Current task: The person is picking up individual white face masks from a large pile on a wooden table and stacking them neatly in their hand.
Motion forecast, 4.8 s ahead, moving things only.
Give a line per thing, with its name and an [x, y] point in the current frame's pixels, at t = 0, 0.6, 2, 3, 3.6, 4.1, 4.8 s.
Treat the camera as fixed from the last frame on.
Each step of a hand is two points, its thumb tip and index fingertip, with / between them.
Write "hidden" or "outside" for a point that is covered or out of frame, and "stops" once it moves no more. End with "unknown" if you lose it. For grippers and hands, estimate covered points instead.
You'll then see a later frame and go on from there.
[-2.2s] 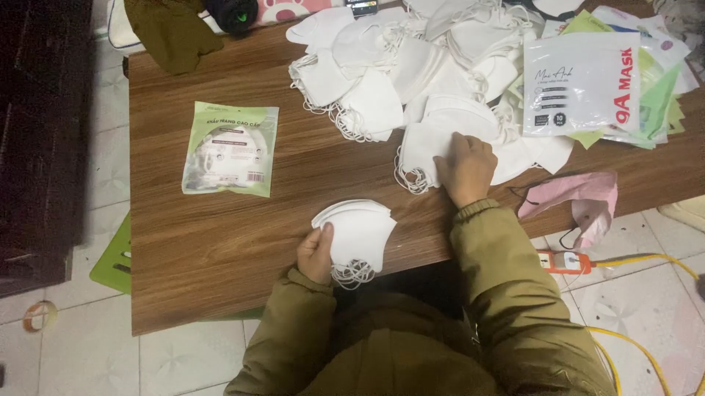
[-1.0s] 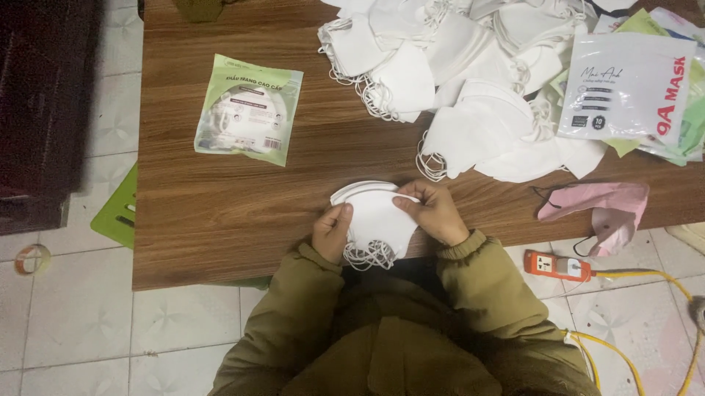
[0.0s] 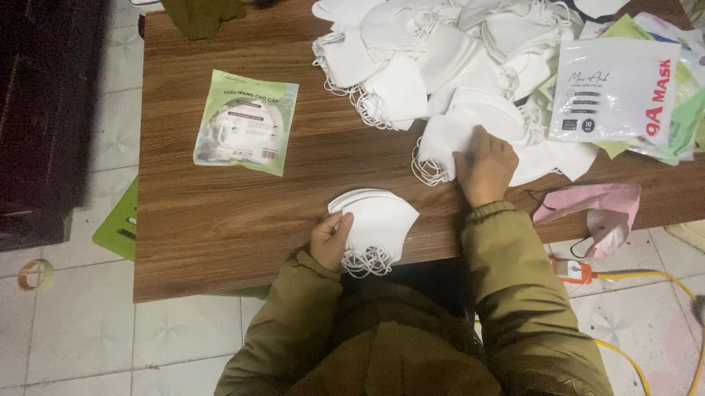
white face mask: [446, 144] [441, 158] [424, 187] [376, 227] hidden hidden hidden
white face mask: hidden hidden hidden [439, 167] [437, 167] [446, 164] [380, 226]
right hand: [455, 155]/[477, 128] [465, 152]/[471, 146] [449, 176]/[458, 165] [387, 211]/[388, 199] [441, 176]/[455, 159] [464, 166]/[466, 163] [395, 208]/[397, 202]

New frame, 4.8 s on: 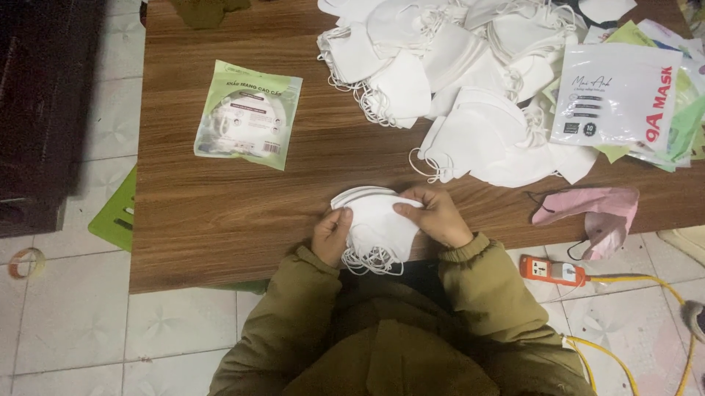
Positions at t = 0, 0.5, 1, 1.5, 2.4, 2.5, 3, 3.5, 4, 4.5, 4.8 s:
stack of white face masks: [374, 222] [376, 221] [376, 223] [373, 226] [339, 211] [314, 209] [327, 210] [370, 223] [371, 221] [362, 226] [374, 228]
white face mask: [455, 146] [455, 146] [457, 143] [430, 206] hidden hidden hidden hidden hidden hidden hidden
small bunch of white face masks: hidden hidden hidden hidden [382, 215] [369, 219] [382, 203] [464, 144] stops
white face mask: hidden hidden hidden hidden hidden hidden hidden hidden [466, 138] [402, 203] [379, 227]
left hand: [346, 210]/[358, 216] [356, 217]/[357, 209] [357, 218]/[359, 210] [357, 215]/[360, 205] [306, 206]/[311, 195] [291, 209]/[300, 200] [298, 212]/[300, 204] [346, 214]/[329, 189] [353, 219]/[354, 205] [344, 215]/[353, 208] [340, 212]/[352, 209]
right hand: [397, 206]/[399, 200] [429, 168]/[431, 163] [469, 150]/[486, 130] [448, 190]/[451, 181] [400, 181]/[402, 177] [357, 218]/[389, 216] [382, 201]/[400, 176] [469, 152]/[497, 123] [483, 139]/[489, 133] [422, 182]/[431, 174] [391, 202]/[398, 196]

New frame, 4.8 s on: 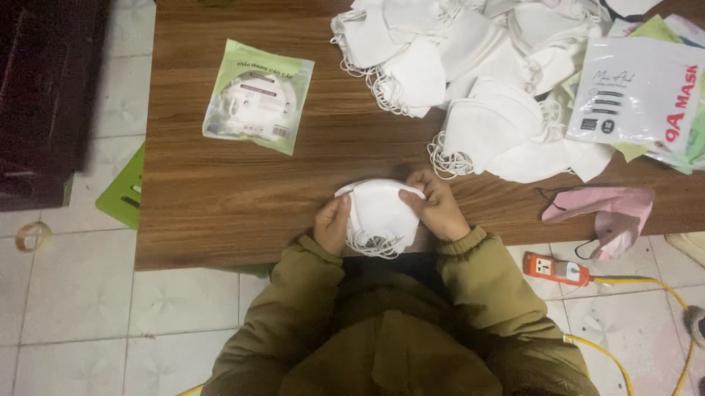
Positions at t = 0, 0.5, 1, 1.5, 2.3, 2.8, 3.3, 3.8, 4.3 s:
white face mask: [383, 215] [409, 184] [381, 215] [379, 214] hidden hidden hidden hidden hidden
white face mask: hidden hidden hidden hidden [471, 132] [408, 206] [384, 214] [385, 216] hidden
left hand: [344, 199]/[357, 195] [345, 198]/[353, 194] [342, 198]/[355, 197] [348, 200]/[354, 194] [346, 198]/[354, 194] [350, 199]/[356, 194] [348, 200]/[359, 199] [356, 205]/[359, 198] [357, 205]/[361, 198]
right hand: [397, 190]/[404, 185] [428, 172]/[437, 168] [397, 190]/[403, 185] [393, 192]/[399, 182] [483, 127]/[490, 123] [423, 181]/[424, 174] [397, 193]/[399, 188] [395, 186]/[399, 181] [476, 144]/[501, 116]

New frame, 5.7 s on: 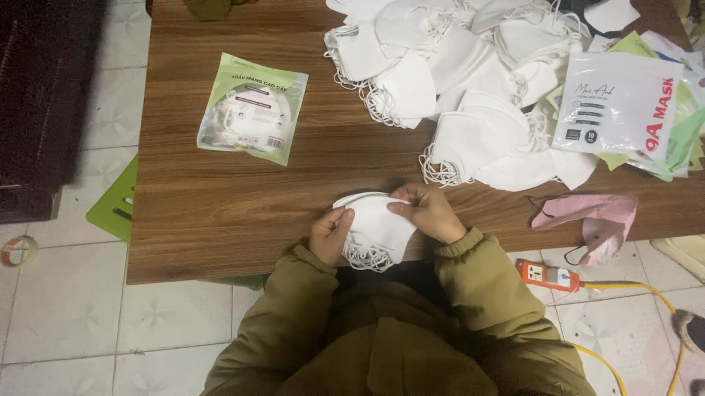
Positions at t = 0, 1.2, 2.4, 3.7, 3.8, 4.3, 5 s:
white face mask: [463, 144] [457, 143] [456, 143] [384, 223] [380, 224] [380, 225] hidden
right hand: [391, 208]/[393, 199] [462, 153]/[479, 131] [466, 151]/[477, 136] [392, 200]/[396, 192] [390, 202]/[394, 195] [390, 191]/[396, 183] [462, 160]/[482, 133]

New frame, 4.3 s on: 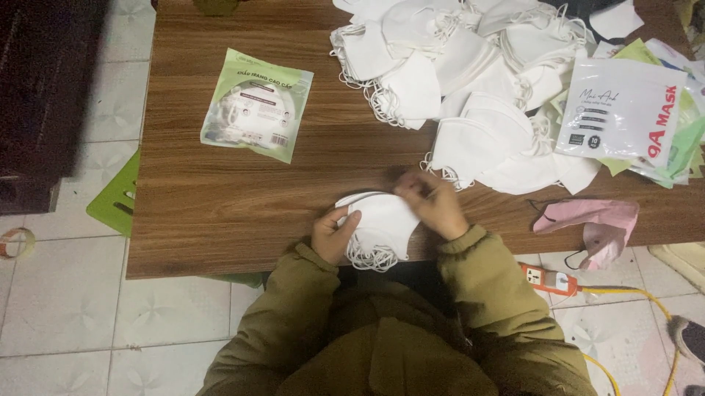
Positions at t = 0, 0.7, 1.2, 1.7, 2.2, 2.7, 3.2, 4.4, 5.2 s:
white face mask: [463, 150] [458, 148] [452, 157] [392, 221] [383, 228] hidden hidden hidden hidden
white face mask: hidden hidden hidden hidden [464, 152] [459, 147] [457, 148] [384, 228] hidden
right hand: [393, 193]/[398, 185] [464, 163]/[485, 137] [462, 167]/[470, 155] [398, 206]/[402, 203] [385, 215]/[392, 213] [465, 154]/[486, 126] [467, 153]/[472, 149] [391, 209]/[395, 206] [469, 152]/[478, 142]

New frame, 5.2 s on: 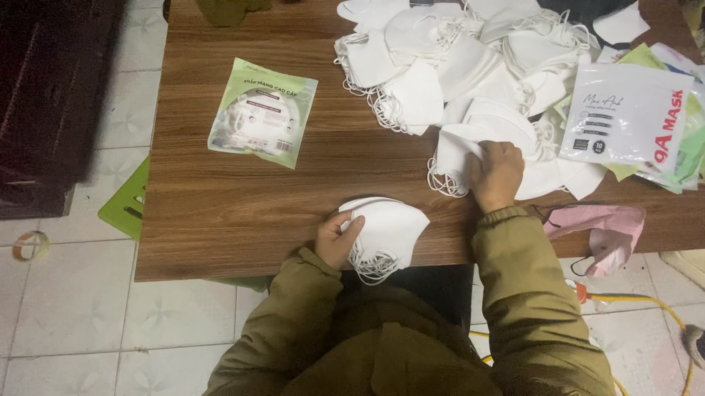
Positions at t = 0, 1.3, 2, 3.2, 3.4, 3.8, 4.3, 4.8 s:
white face mask: [460, 150] [387, 230] hidden hidden hidden hidden hidden hidden
white face mask: hidden [463, 156] [456, 159] [389, 229] hidden hidden hidden hidden
white face mask: hidden hidden hidden [455, 157] [455, 157] [453, 159] [455, 165] [398, 221]
right hand: [472, 156]/[480, 146] [401, 213]/[404, 204] [468, 152]/[474, 143] [403, 205]/[404, 198] [451, 164]/[460, 146] [466, 161]/[474, 151] [477, 153]/[477, 137] [419, 198]/[413, 198]

